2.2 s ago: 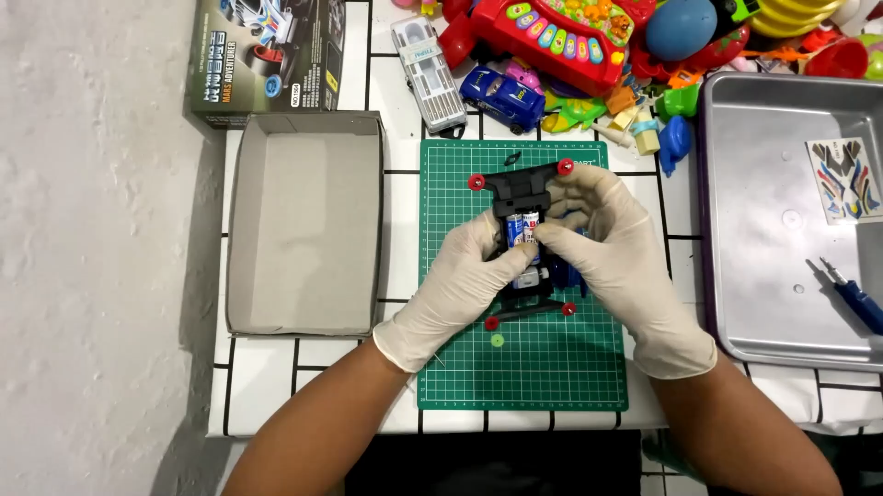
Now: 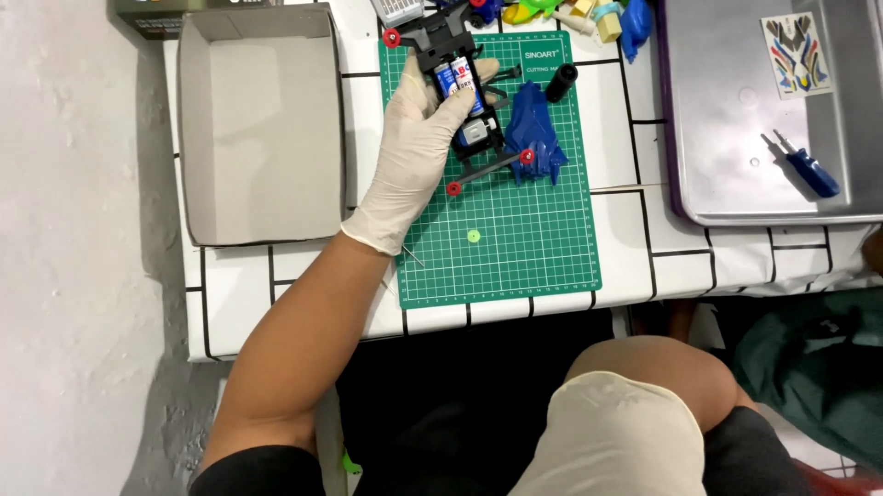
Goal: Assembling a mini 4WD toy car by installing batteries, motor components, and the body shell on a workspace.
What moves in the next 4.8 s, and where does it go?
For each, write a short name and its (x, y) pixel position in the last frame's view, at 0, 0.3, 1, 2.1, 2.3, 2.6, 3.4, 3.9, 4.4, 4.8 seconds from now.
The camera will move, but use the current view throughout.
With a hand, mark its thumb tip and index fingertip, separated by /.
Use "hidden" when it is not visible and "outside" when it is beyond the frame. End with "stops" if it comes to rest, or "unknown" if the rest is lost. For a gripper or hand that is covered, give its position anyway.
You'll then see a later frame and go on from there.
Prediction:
black toy car chassis with red rollers: (462, 96) (462, 96) (431, 71) (391, 70) (392, 69) (395, 68) (389, 55) (430, 71) (444, 88) (490, 125)
blue and white AA battery: (466, 79) (465, 78) (427, 45) (388, 46) (388, 45) (387, 43) (382, 26) (430, 46) (447, 65) (498, 104)
blue and white AA battery: (448, 81) (447, 80) (410, 53) (369, 51) (369, 50) (369, 47) (361, 31) (412, 51) (429, 70) (480, 100)
thin metal axle rod: (413, 256) (413, 256) (413, 256) (372, 265) hidden hidden hidden (445, 185) (454, 197) (454, 197)
thin metal axle rod: hidden hidden (364, 307) hidden hidden hidden hidden (448, 183) (459, 197) (459, 197)
left hand: (470, 85)/(458, 37) (470, 82)/(460, 38) (437, 55)/(418, 8) (392, 51)/(380, 22) (392, 49)/(377, 16) (393, 51)/(368, 6) (392, 32)/outside (441, 52)/(432, 16) (457, 75)/(451, 42) (514, 112)/(503, 39)

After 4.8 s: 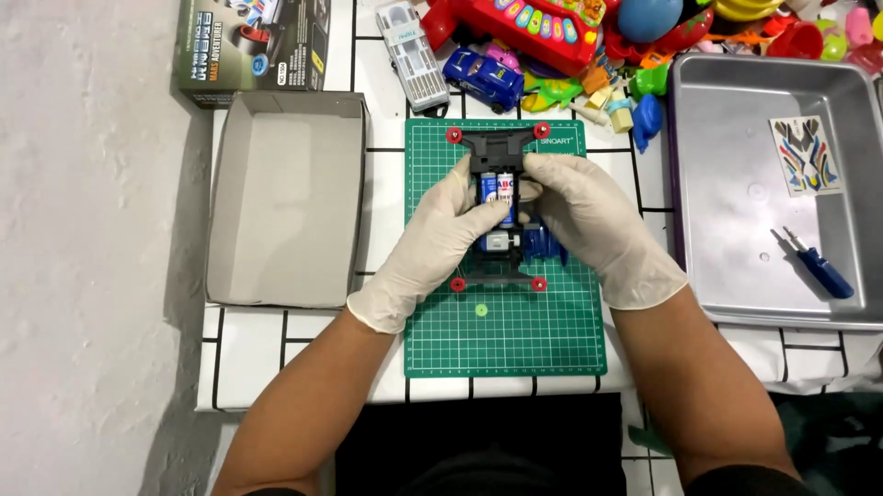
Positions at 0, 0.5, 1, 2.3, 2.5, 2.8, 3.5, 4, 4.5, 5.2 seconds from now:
black toy car chassis with red rollers: (498, 209) (500, 210) (483, 196) (492, 201) (493, 203) (489, 198) (483, 196) (498, 202) (478, 186) (472, 191)
blue and white AA battery: (506, 194) (510, 194) (490, 181) (501, 191) (502, 192) (509, 191) (532, 208) (542, 200) hidden hidden
blue and white AA battery: (490, 190) (494, 189) (474, 176) (485, 185) (489, 188) (484, 186) (486, 184) (501, 192) (695, 214) (770, 253)
left hand: (521, 204)/(515, 138) (522, 208)/(514, 142) (495, 187)/(489, 132) (481, 189)/(476, 140) (482, 192)/(478, 144) (482, 180)/(475, 128) (464, 172)/(476, 131) (483, 179)/(484, 129) (458, 167)/(470, 128) (447, 167)/(477, 141)
right hand: (527, 162)/(508, 160) (531, 166)/(512, 168) (521, 176)/(525, 148) (507, 187)/(522, 162) (500, 196)/(507, 169) (499, 194)/(524, 183) (487, 208)/(493, 183) (490, 203)/(500, 196) (705, 192)/(684, 159) (756, 254)/(757, 252)

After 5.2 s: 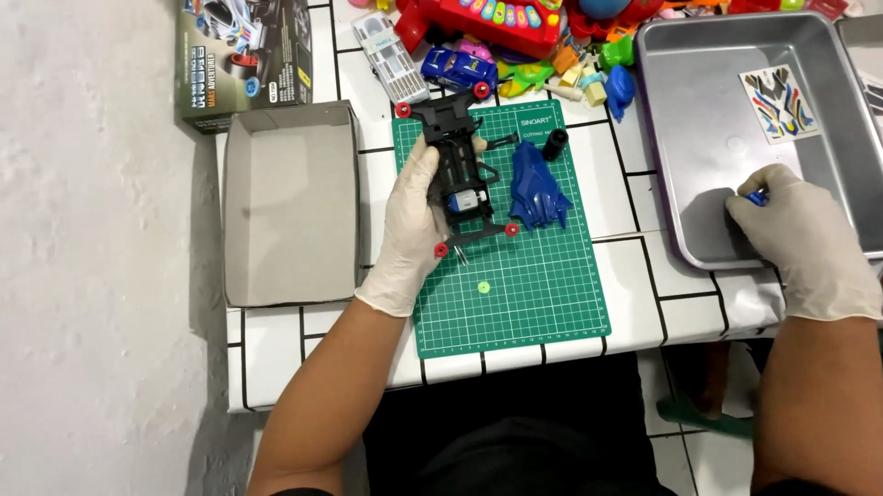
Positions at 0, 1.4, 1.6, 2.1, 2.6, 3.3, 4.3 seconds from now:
black toy car chassis with red rollers: (459, 169) (459, 168) (472, 175) (497, 199) (499, 201) (502, 198) (502, 207)
left hand: (433, 150)/(458, 123) (436, 152)/(451, 116) (450, 155)/(464, 119) (489, 169)/(505, 140) (493, 172)/(506, 145) (479, 163)/(501, 145) (452, 234)/(443, 158)
right hand: (743, 202)/(746, 200) (508, 219)/(514, 169) (495, 167)/(500, 113) (500, 175)/(498, 121) (507, 173)/(499, 126) (517, 169)/(511, 127) (515, 175)/(502, 139)

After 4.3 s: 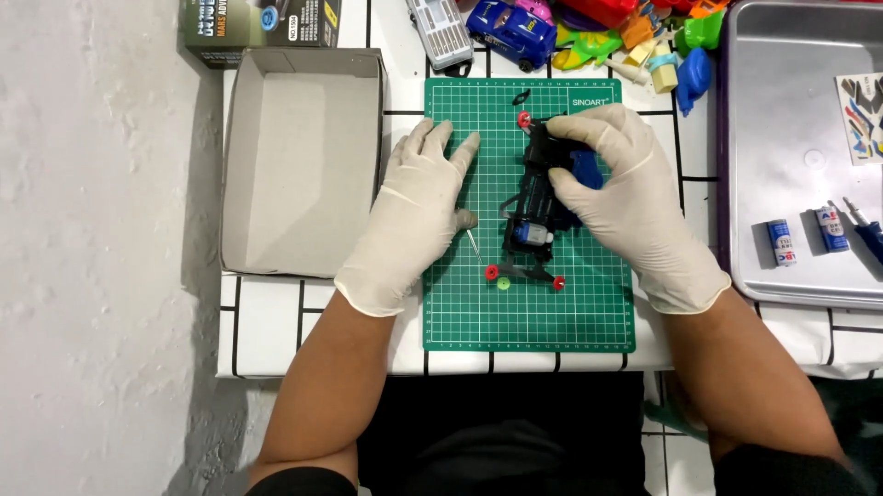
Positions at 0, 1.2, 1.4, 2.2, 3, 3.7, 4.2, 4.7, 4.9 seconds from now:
black toy car chassis with red rollers: (535, 204) (521, 217) stops
thin metal axle rod: (470, 241) (470, 241) (470, 241) (470, 241) (470, 241) (468, 257) (570, 197) (733, 101) (829, 44)
left hand: (472, 221)/(474, 135) (463, 216)/(462, 125) (462, 195)/(467, 124) (464, 186)/(471, 179) (434, 225)/(440, 218) (414, 212)/(427, 235) (411, 219)/(408, 225) (617, 144)/(609, 146) (610, 136)/(620, 91)
right hand: (557, 169)/(549, 126) (680, 216)/(598, 199) (705, 267)/(597, 210) (697, 70)/(697, 50) (688, 74)/(677, 65) (672, 87)/(664, 73) (657, 102)/(643, 85) (647, 116)/(641, 114) (763, 62)/(750, 31)

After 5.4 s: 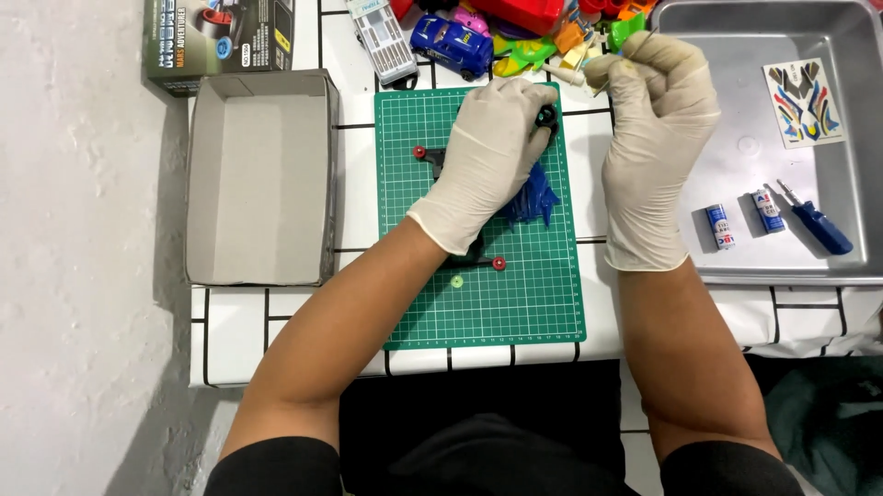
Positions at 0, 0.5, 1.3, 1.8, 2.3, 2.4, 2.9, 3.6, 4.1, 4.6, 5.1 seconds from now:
black toy car chassis with red rollers: (469, 248) (469, 248) (469, 248) (469, 248) (469, 248) (469, 248) (469, 248) (460, 213) (448, 251) (445, 256) (453, 252)
thin metal axle rod: hidden hidden (484, 147) (496, 157) (500, 135) (477, 120) (478, 129) (546, 148) (575, 235) (571, 260) (503, 291)
black toy wheel: (546, 114) (464, 132) (456, 143) (474, 152) (466, 142) (449, 131) (500, 129) (543, 186) (576, 270) (570, 287) (519, 326)
left hand: (543, 130)/(550, 103) (474, 140)/(479, 99) (472, 149)/(475, 100) (483, 162)/(490, 108) (476, 156)/(477, 106) (462, 145)/(462, 107) (462, 155)/(467, 96) (448, 179)/(456, 129) (419, 224)/(411, 179) (409, 249)/(378, 207) (449, 285)/(445, 222)
right hand: (619, 66)/(629, 45) (496, 130)/(500, 99) (501, 145)/(490, 136) (510, 153)/(499, 144) (503, 136)/(502, 111) (509, 132)/(519, 87) (491, 130)/(501, 113) (534, 191)/(548, 172) (562, 281)/(580, 257) (558, 297)/(575, 278) (517, 333)/(518, 313)

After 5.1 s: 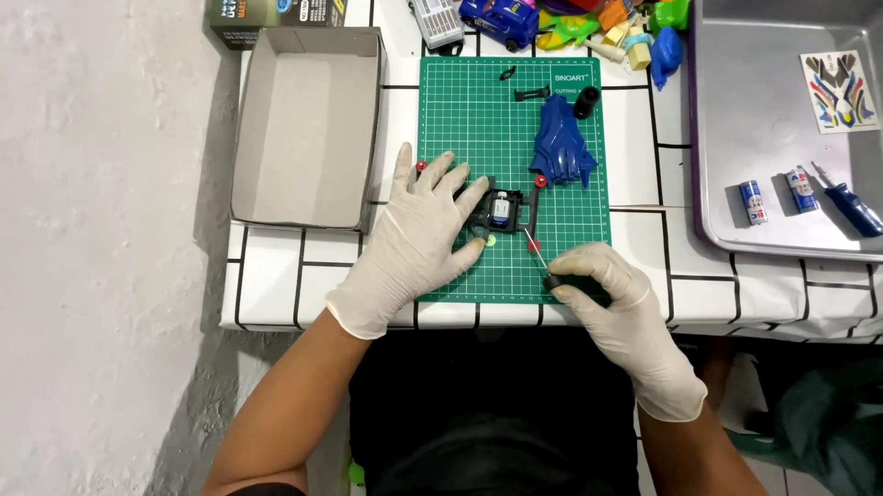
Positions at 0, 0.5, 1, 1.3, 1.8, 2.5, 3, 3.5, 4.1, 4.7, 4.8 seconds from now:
black toy car chassis with red rollers: (490, 208) (483, 210) (482, 210) (482, 210) (510, 207) stops
thin metal axle rod: (535, 251) (527, 248) (520, 252) (517, 247) (516, 245) (516, 238) (517, 238) (519, 240) (517, 232) stops
black toy wheel: (552, 282) (547, 277) (534, 280) (528, 280) (521, 267) (521, 263) (523, 264) (525, 266) (524, 259) stops
small light green gear: (490, 240) (490, 240) (490, 240) (490, 240) (488, 245) (486, 252) (483, 258) (507, 208) hidden hidden hidden
left hand: (483, 242)/(484, 179) (475, 245)/(474, 188) (468, 233)/(475, 186) (469, 233)/(476, 187) (484, 249)/(479, 232) (488, 264)/(485, 247) (484, 254)/(479, 247) (508, 205)/(499, 208) (510, 191)/(506, 195) stops
right hand: (549, 289)/(552, 268) (542, 283)/(543, 262) (535, 281)/(530, 263) (531, 278)/(527, 263) (523, 266)/(523, 254) (520, 264)/(519, 251) (523, 268)/(526, 250) (526, 270)/(531, 254) (525, 264)/(527, 248) (526, 255)/(526, 243) (526, 254)/(525, 242)

